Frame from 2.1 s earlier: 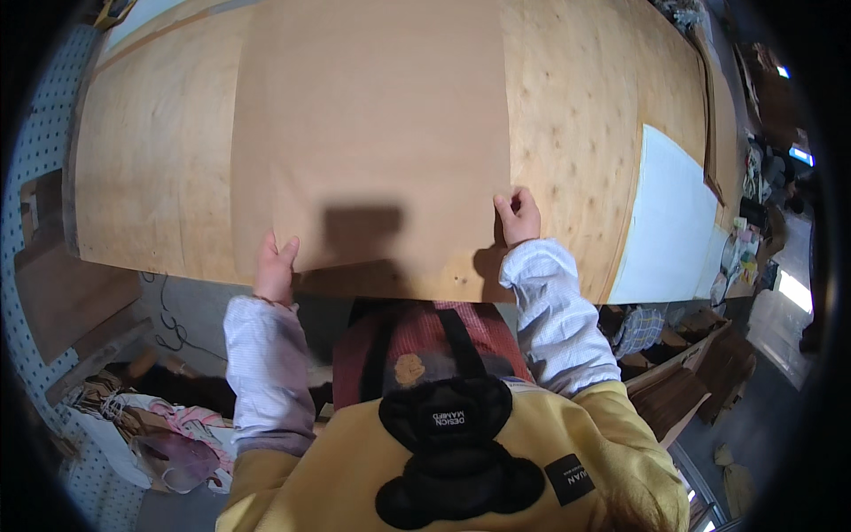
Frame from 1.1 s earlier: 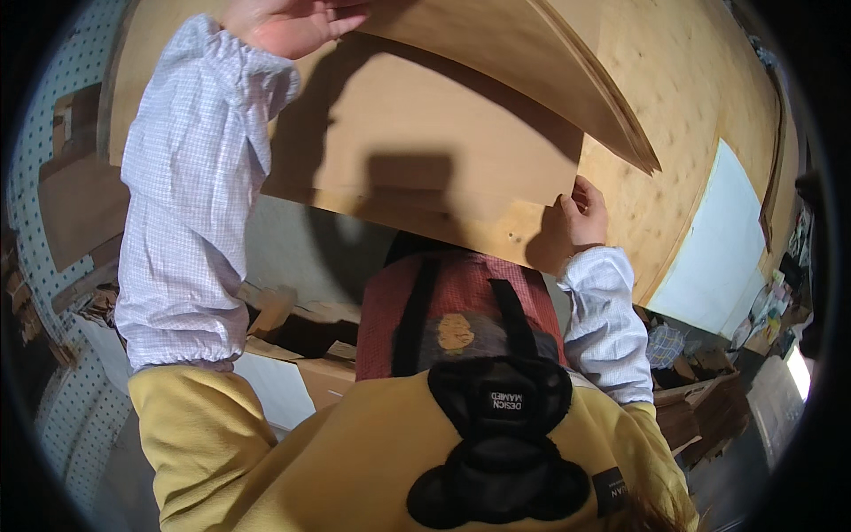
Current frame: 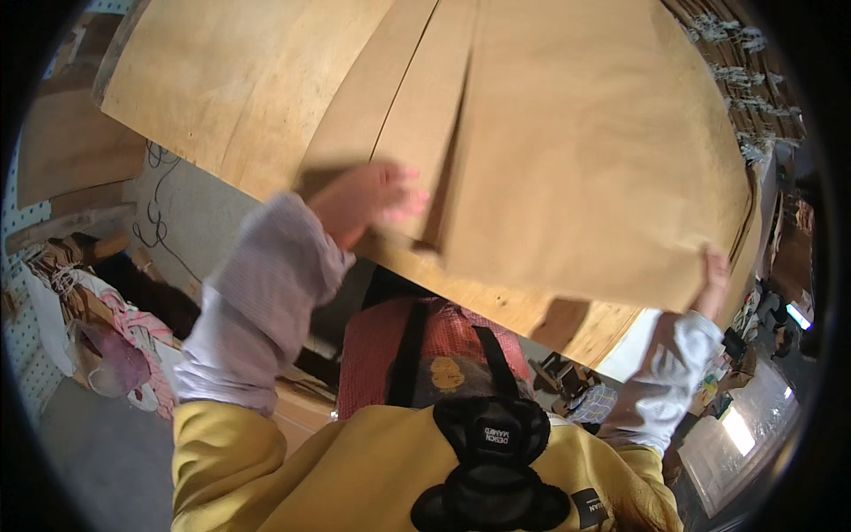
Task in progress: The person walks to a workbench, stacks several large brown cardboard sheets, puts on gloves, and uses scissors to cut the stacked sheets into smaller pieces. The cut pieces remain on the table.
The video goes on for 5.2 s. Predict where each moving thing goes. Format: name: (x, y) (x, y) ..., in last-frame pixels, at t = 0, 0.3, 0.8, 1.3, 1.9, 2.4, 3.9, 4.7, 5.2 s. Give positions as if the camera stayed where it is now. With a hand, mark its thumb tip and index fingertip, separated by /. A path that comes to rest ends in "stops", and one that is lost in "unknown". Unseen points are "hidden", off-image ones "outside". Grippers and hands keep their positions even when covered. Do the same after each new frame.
batch of brown cardboard sheets: (572, 146) (729, 204) (542, 115) (537, 149) (567, 160) (563, 157) (537, 162) (553, 178) (557, 144)
single brown cardboard sheet: hidden hidden hidden hidden hidden (584, 162) (683, 183) stops
left hand: (418, 189)/(428, 183) (458, 220)/(463, 209) (417, 211)/(417, 194) (424, 225)/(415, 208) (426, 219)/(425, 217) (452, 224)/(461, 234) (414, 215)/(425, 215) (408, 216)/(418, 201) (477, 234)/(470, 204)

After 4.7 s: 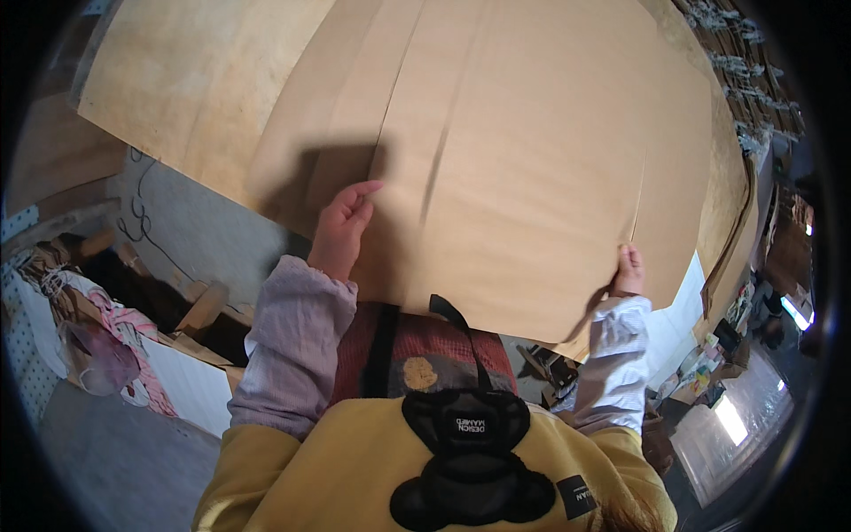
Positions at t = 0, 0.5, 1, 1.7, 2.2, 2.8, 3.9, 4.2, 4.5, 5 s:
batch of brown cardboard sheets: (532, 160) (536, 123) (500, 105) (544, 79) (544, 60) (490, 111) (684, 207) (519, 100) (503, 113) (479, 91)
single brown cardboard sheet: (675, 173) (675, 173) (675, 173) (692, 181) (815, 287) (589, 151) hidden hidden hidden hidden
left hand: (369, 204)/(380, 188) (437, 224)/(429, 190) (367, 154)/(366, 103) (312, 173)/(302, 131) (382, 196)/(374, 156) (380, 184)/(380, 166) (400, 182)/(403, 175) (372, 154)/(397, 181) (402, 203)/(398, 177) (337, 135)/(332, 113)
right hand: (622, 249)/(621, 244) (580, 255)/(583, 250) (584, 213)/(587, 198) (620, 252)/(628, 247) (618, 218)/(615, 193) (558, 248)/(564, 242) (725, 334)/(731, 322) (379, 223)/(376, 197) (579, 206)/(596, 193) (545, 218)/(542, 224)

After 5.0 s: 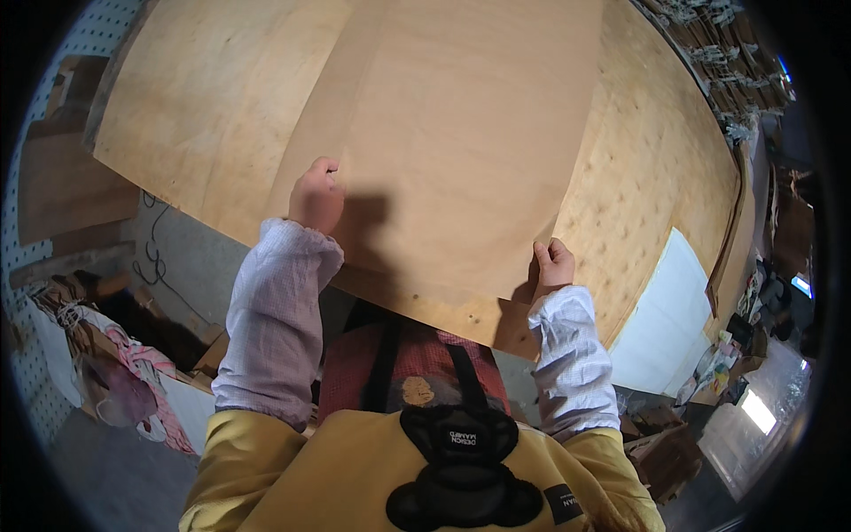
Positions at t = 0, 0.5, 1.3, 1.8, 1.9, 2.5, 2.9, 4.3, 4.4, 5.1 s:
stack of brown cardboard sheets: (326, 113) (326, 113) (326, 113) (478, 126) (469, 127) (412, 138) (416, 167) (325, 128) (338, 121) (308, 159)
batch of brown cardboard sheets: (459, 133) (465, 115) (619, 216) (624, 204) stops
left hand: (337, 184)/(332, 165) (357, 173)/(342, 172) (520, 322)/(525, 295) (289, 176)/(274, 173) (288, 176)/(274, 172) (250, 88)/(260, 87) (250, 28)/(268, 21) (299, 226)/(307, 228) (296, 215)/(300, 216) (287, 210)/(278, 198)
right hand: (535, 243)/(534, 249) (527, 232)/(535, 237) (617, 334)/(620, 344) (469, 255)/(490, 243) (470, 249)/(489, 239) (508, 254)/(500, 250) (502, 258)/(498, 255) (493, 247)/(522, 230) (492, 259)/(507, 250) (456, 255)/(473, 222)

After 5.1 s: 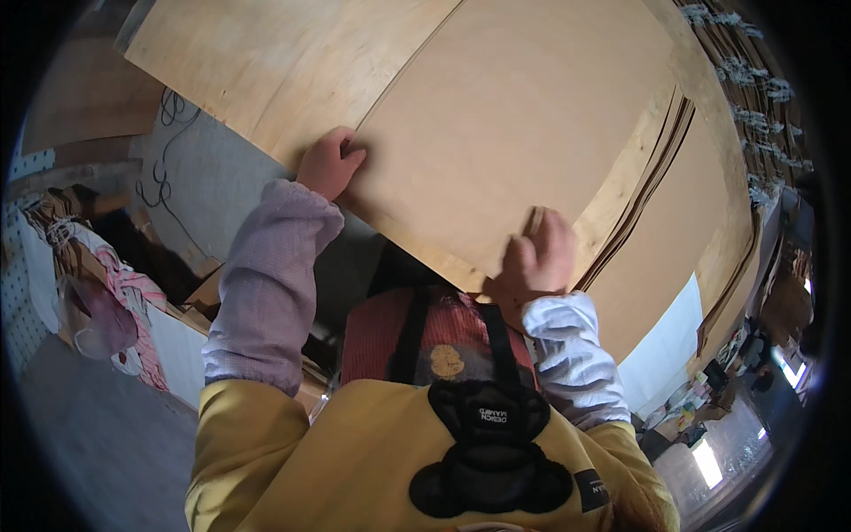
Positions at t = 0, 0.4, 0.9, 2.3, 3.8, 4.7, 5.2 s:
stack of brown cardboard sheets: (505, 113) (525, 111) (530, 118) (524, 127) (525, 92) (548, 107) (672, 253)
left hand: (359, 151)/(350, 136) (379, 111)/(385, 117) (353, 148)/(356, 139) (381, 133)/(381, 122) (417, 85)/(393, 76) (415, 140)/(411, 125) (591, 298)/(594, 275)
right hand: (522, 239)/(546, 214) (440, 198)/(459, 172) (488, 181)/(483, 184) (495, 188)/(500, 176) (546, 205)/(555, 209) (561, 246)/(569, 242) (638, 372)/(647, 363)

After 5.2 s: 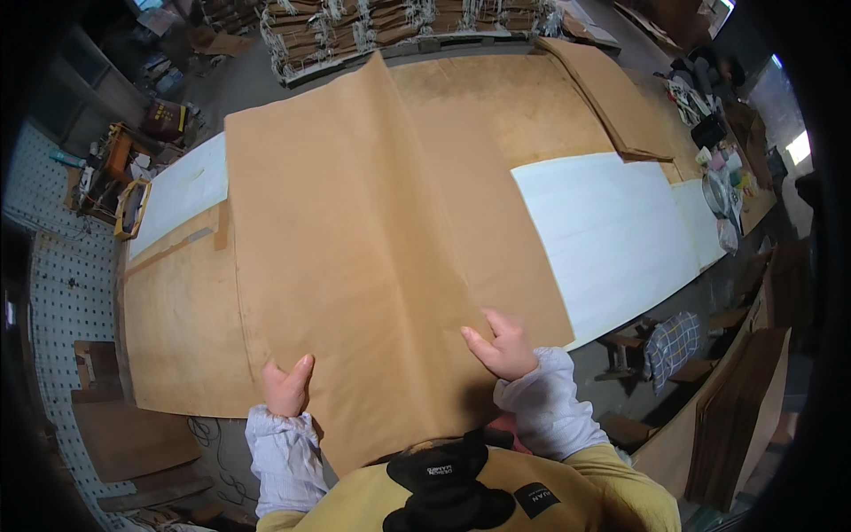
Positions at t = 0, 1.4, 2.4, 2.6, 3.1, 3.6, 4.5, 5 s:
stack of brown cardboard sheets: (352, 253) (443, 231) (442, 240) (447, 237) (572, 233) (582, 225) (637, 163) (638, 176)
left hand: (307, 357)/(302, 344) (410, 329)/(395, 343) (402, 330)/(393, 333) (400, 333)/(388, 329) (545, 325)/(525, 328) (563, 286)/(542, 292) (621, 221)/(608, 219) (620, 223)/(607, 229)
right hand: (462, 330)/(471, 310) (507, 234)/(513, 217) (523, 299)/(528, 295) (525, 278)/(536, 278) (635, 266)/(634, 266) (637, 258)/(636, 255) (686, 210)/(685, 213) (681, 214)/(679, 222)

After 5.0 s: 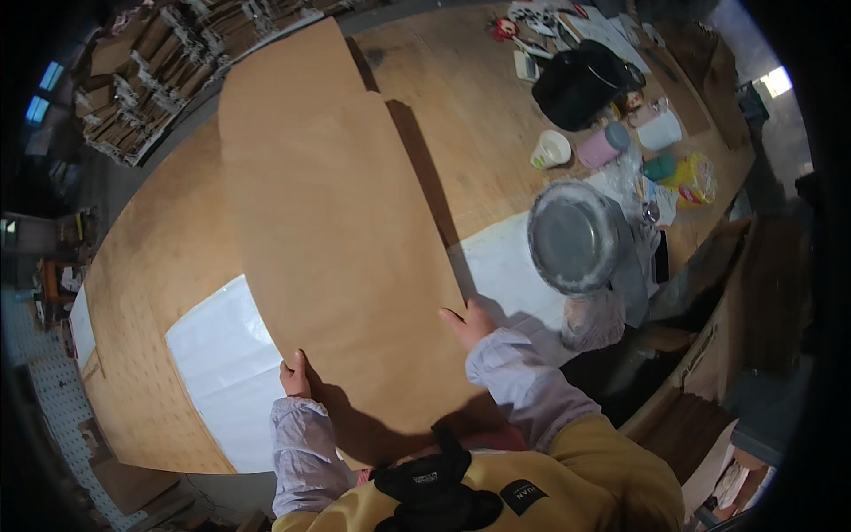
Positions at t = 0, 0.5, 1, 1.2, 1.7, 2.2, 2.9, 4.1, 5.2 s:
stack of brown cardboard sheets: (346, 259) (344, 251) (362, 275) (367, 282) (365, 306) stops
left hand: (299, 352)/(295, 353) (352, 407)/(326, 380) (344, 410)/(329, 384) (344, 408)/(330, 383) (332, 391)/(320, 368) (495, 451)/(502, 429) (490, 409)/(496, 386) (480, 411)/(488, 392) (497, 402)/(505, 381)
right hand: (440, 313)/(462, 307) (470, 368)/(480, 330) (483, 379)/(486, 342) (482, 377)/(487, 341) (476, 364)/(485, 334) (648, 329)/(649, 325) (548, 289)/(554, 282) (540, 285)/(544, 280) (654, 251)/(646, 250)

